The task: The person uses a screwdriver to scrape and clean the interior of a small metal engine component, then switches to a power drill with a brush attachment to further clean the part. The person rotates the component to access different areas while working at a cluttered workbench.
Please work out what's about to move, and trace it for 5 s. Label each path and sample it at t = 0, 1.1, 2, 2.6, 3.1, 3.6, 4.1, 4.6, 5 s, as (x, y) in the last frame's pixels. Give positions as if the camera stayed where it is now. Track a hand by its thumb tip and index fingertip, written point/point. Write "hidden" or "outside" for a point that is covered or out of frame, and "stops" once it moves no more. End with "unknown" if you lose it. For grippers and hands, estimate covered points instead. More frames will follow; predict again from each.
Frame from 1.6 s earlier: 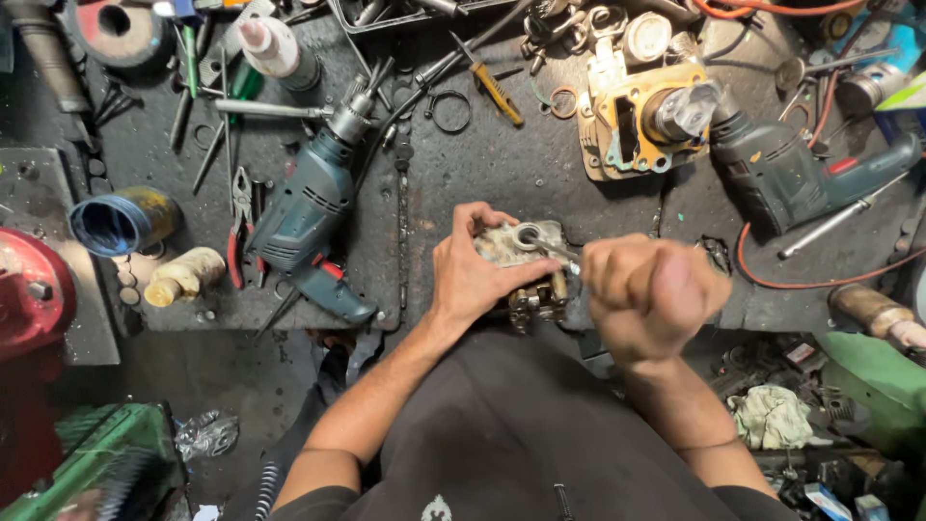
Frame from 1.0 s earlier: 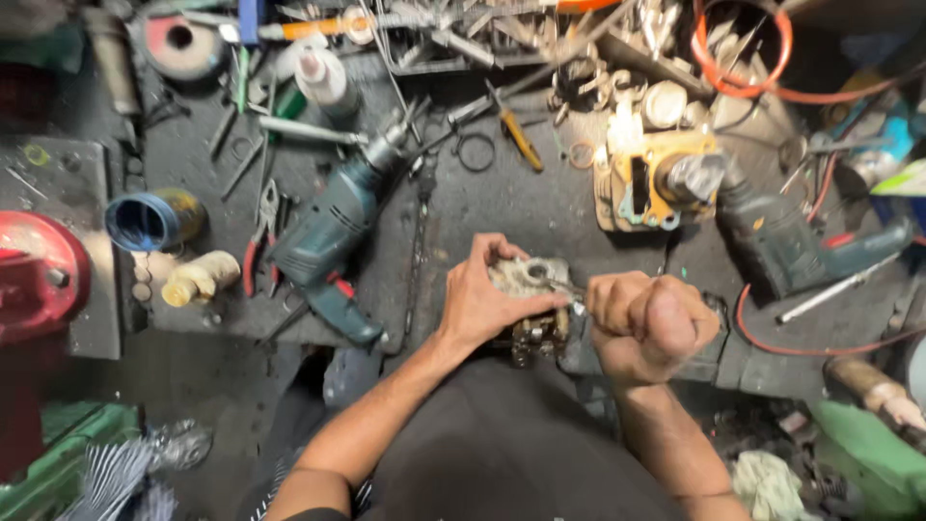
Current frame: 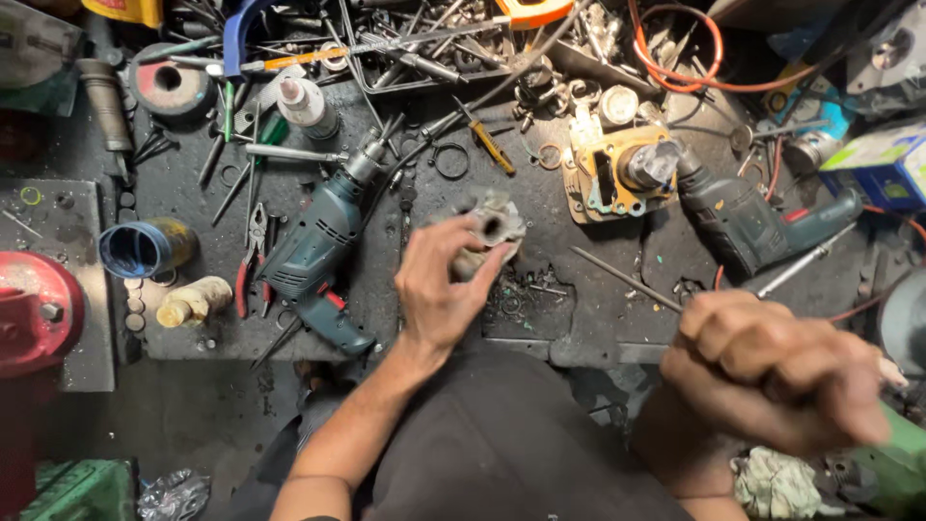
small grey metal cylinder head: (489, 236) (532, 232) (502, 228) (498, 222) (492, 228) (457, 234) (420, 223) (441, 208) (455, 223)
green-handled screwdriver: (639, 287) hidden (735, 121) (698, 60) hidden hidden hidden hidden (638, 81)
dark grey power drill with brush attachment and red cord: (735, 221) (735, 221) (735, 221) (735, 221) (735, 221) (735, 221) (685, 199) (690, 184) (783, 281)
left hand: (509, 263)/(479, 245) (531, 280)/(503, 193) (503, 267)/(477, 186) (499, 262)/(472, 181) (493, 270)/(466, 187) (471, 275)/(414, 191) (436, 267)/(384, 252) (442, 243)/(389, 219) (426, 232)/(398, 201)
right hand: (890, 395)/(799, 387) (626, 228)/(626, 255) (786, 149)/(748, 171) outside/(730, 25) (662, 56)/(722, 14) (664, 201)/(718, 160) (661, 236)/(680, 166) (665, 225)/(684, 156) (707, 318)/(713, 280)

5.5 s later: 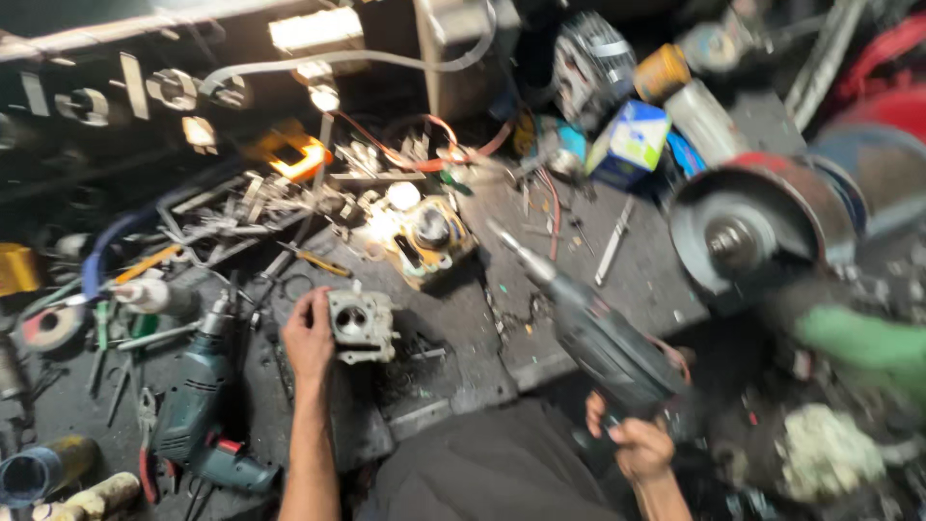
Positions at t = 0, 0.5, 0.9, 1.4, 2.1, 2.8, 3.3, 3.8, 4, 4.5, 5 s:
small grey metal cylinder head: (362, 324) (341, 312) (344, 296) (351, 291) hidden hidden hidden hidden (277, 280) (321, 266) (301, 281)
dark grey power drill with brush attachment and red cord: (611, 344) (513, 382) (554, 340) (542, 272) hidden hidden hidden (491, 261) stops
grimy brown bottle with pale nozzle: (674, 357) (674, 357) (674, 357) (674, 357) (674, 357) (552, 378) (557, 434) (582, 424) (566, 371) (595, 151) (561, 169)
left hand: (319, 296)/(326, 292) (291, 288)/(296, 284) (302, 269)/(302, 266) (340, 280)/(316, 261) (519, 247)/(519, 198) (515, 278)/(533, 237) (507, 296)/(530, 246) (373, 260)/(388, 189) (270, 296)/(260, 211) (337, 307)/(297, 238) (291, 288)/(268, 262)
right hand: (624, 436)/(605, 394) (557, 455)/(552, 382) (583, 384)/(567, 332) (557, 342)/(556, 299) (546, 454)/(552, 440) (546, 388)/(553, 378) (548, 433)/(560, 429) (562, 439)/(570, 407) (557, 382)/(567, 342) (572, 168)/(620, 149) (503, 315)/(526, 246)

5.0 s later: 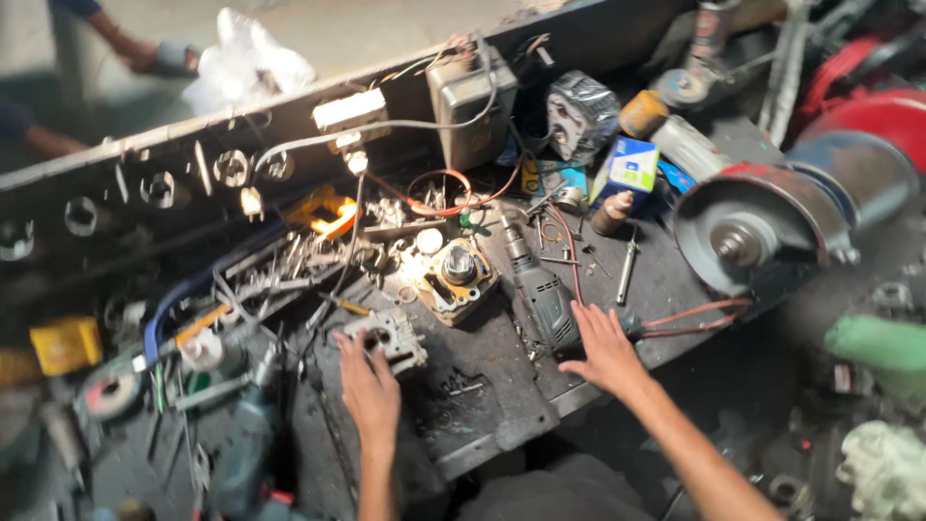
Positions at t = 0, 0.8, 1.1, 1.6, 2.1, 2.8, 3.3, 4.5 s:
small grey metal cylinder head: (388, 342) (365, 353) (384, 358) (396, 353) (405, 349) (391, 341) (378, 358) (372, 344)
dark grey power drill with brush attachment and red cord: (550, 307) (599, 294) (582, 335) (491, 320) (325, 281) (332, 467) (499, 362) (454, 410)
left hand: (378, 349)/(358, 328) (335, 327)/(333, 321) (351, 358)/(335, 348) (420, 389)/(359, 335) (429, 382)/(368, 335) (392, 375)/(359, 343) (422, 369)/(345, 375) (414, 357)/(337, 364)
right hand: (558, 357)/(571, 291) (634, 341)/(613, 319) (655, 380)/(617, 367) (588, 329)/(561, 307) (415, 238)/(387, 237) (428, 414)/(394, 380) (589, 382)/(569, 364) (560, 421)/(501, 348)

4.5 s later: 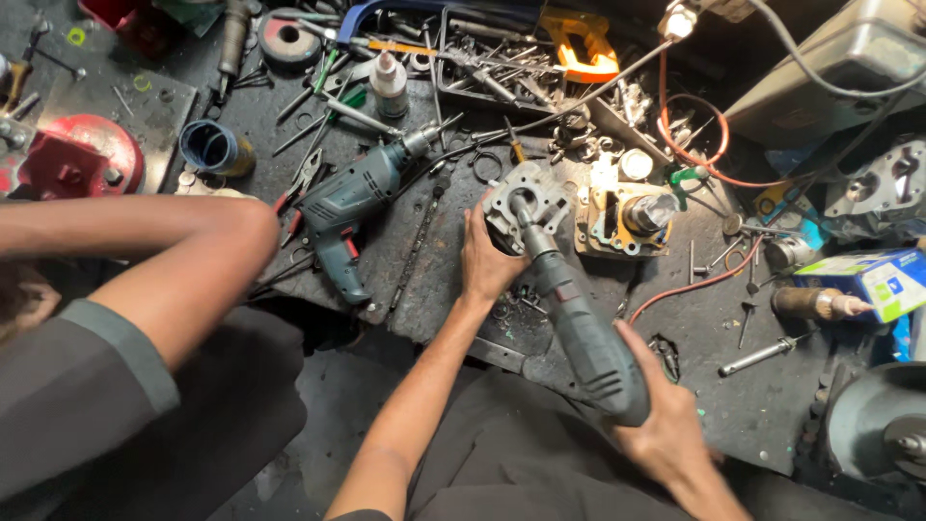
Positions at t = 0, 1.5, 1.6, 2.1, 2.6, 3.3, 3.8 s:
small grey metal cylinder head: (525, 207) (534, 237) (532, 236) (530, 237) (531, 221) (521, 225) (528, 231)
dark grey power drill with brush attachment and red cord: (593, 340) (667, 255) (651, 227) (560, 181) (658, 285) (665, 208) (628, 153)
left hand: (543, 250)/(481, 194) (509, 271)/(536, 191) (509, 270)/(535, 191) (510, 263)/(528, 174) (507, 263)/(523, 178) (510, 269)/(504, 185) (527, 263)/(506, 181)
right hand: (628, 417)/(644, 323) (737, 317)/(674, 224) (751, 285)/(663, 206) (675, 217)/(595, 161) (696, 370)/(666, 274) (724, 276)/(693, 236) (731, 191)/(676, 153)

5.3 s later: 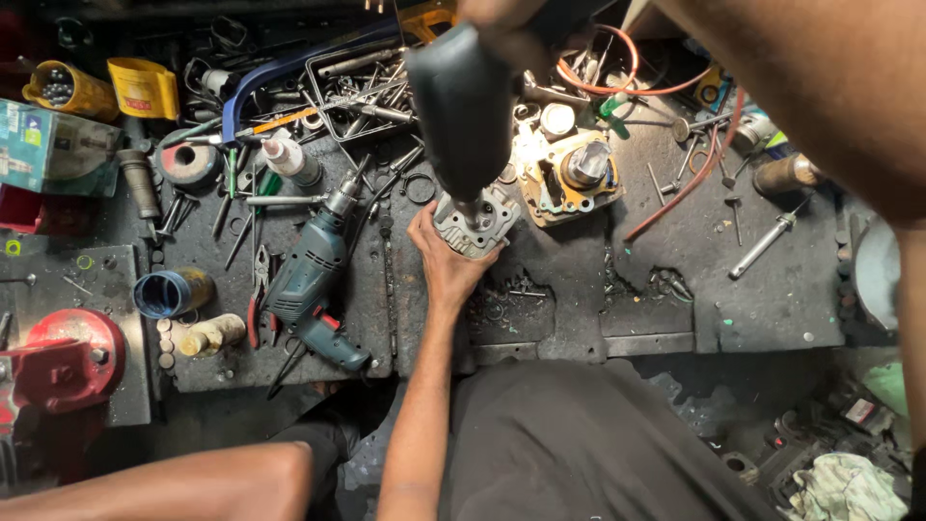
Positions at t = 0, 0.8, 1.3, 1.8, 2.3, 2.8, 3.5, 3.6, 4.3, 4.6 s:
small grey metal cylinder head: (477, 220) (467, 212) (471, 207) (473, 202) (477, 202) (470, 200) (466, 215) (470, 214) (473, 217) (476, 220)
dark grey power drill with brush attachment and red cord: (463, 109) (596, 208) (596, 259) (622, 212) (600, 154) (621, 242) (645, 272) (631, 267) (574, 182) (503, 144)
left hand: (502, 248)/(433, 201) (495, 243)/(424, 197) (495, 241)/(424, 194) (501, 235)/(430, 189) (505, 237)/(433, 189) (499, 232)/(428, 189) (396, 215)/(402, 190) (392, 203)/(418, 177) (400, 184)/(447, 162) (395, 170)/(438, 156)
right hand: (636, 131)/(615, 113) (667, 261)/(588, 174) (672, 290)/(615, 209) (695, 269)/(642, 186) (696, 198)/(644, 162) (689, 302)/(657, 225) (717, 351)/(688, 318) (708, 344)/(682, 309) (656, 225)/(567, 167) (609, 148)/(531, 133)

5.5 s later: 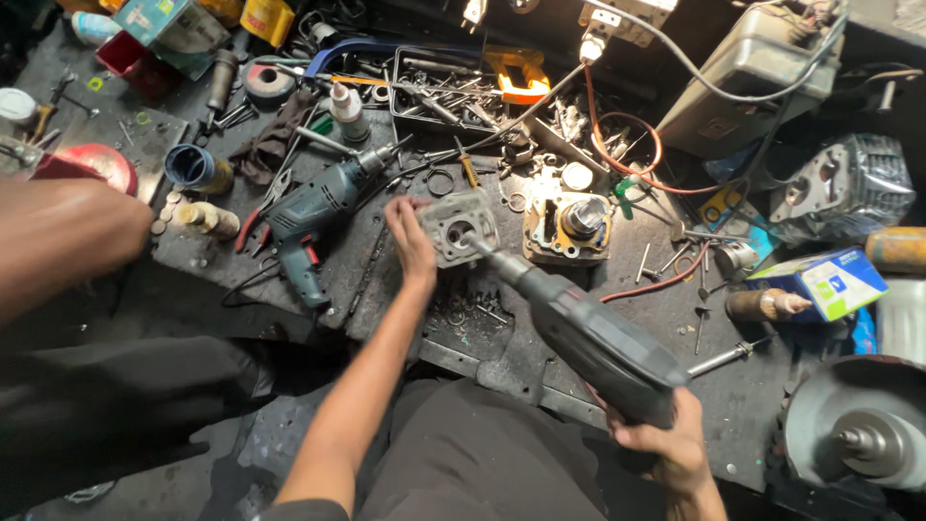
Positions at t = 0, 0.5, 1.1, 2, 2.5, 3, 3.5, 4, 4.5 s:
small grey metal cylinder head: (459, 229) (451, 259) (448, 222) (469, 221) (471, 224) (480, 215) (494, 221) (507, 219) (499, 222)
dark grey power drill with brush attachment and red cord: (600, 344) (640, 381) (594, 363) (569, 344) (641, 401) (588, 348) (587, 317) (644, 242) (618, 293)
left hand: (406, 204)/(416, 198) (461, 304)/(434, 231) (456, 179)/(450, 176) (462, 186)/(471, 178) (447, 217)/(419, 189) (456, 182)/(459, 183) (479, 189)/(477, 170) (494, 186)/(490, 163) (479, 184)/(481, 171)
right hand: (628, 433)/(617, 374) (649, 470)/(634, 418) (604, 453)/(594, 414) (588, 438)/(604, 350) (643, 484)/(636, 419) (607, 449)/(603, 387) (622, 408)/(622, 297) (712, 317)/(668, 234) (666, 376)/(638, 266)

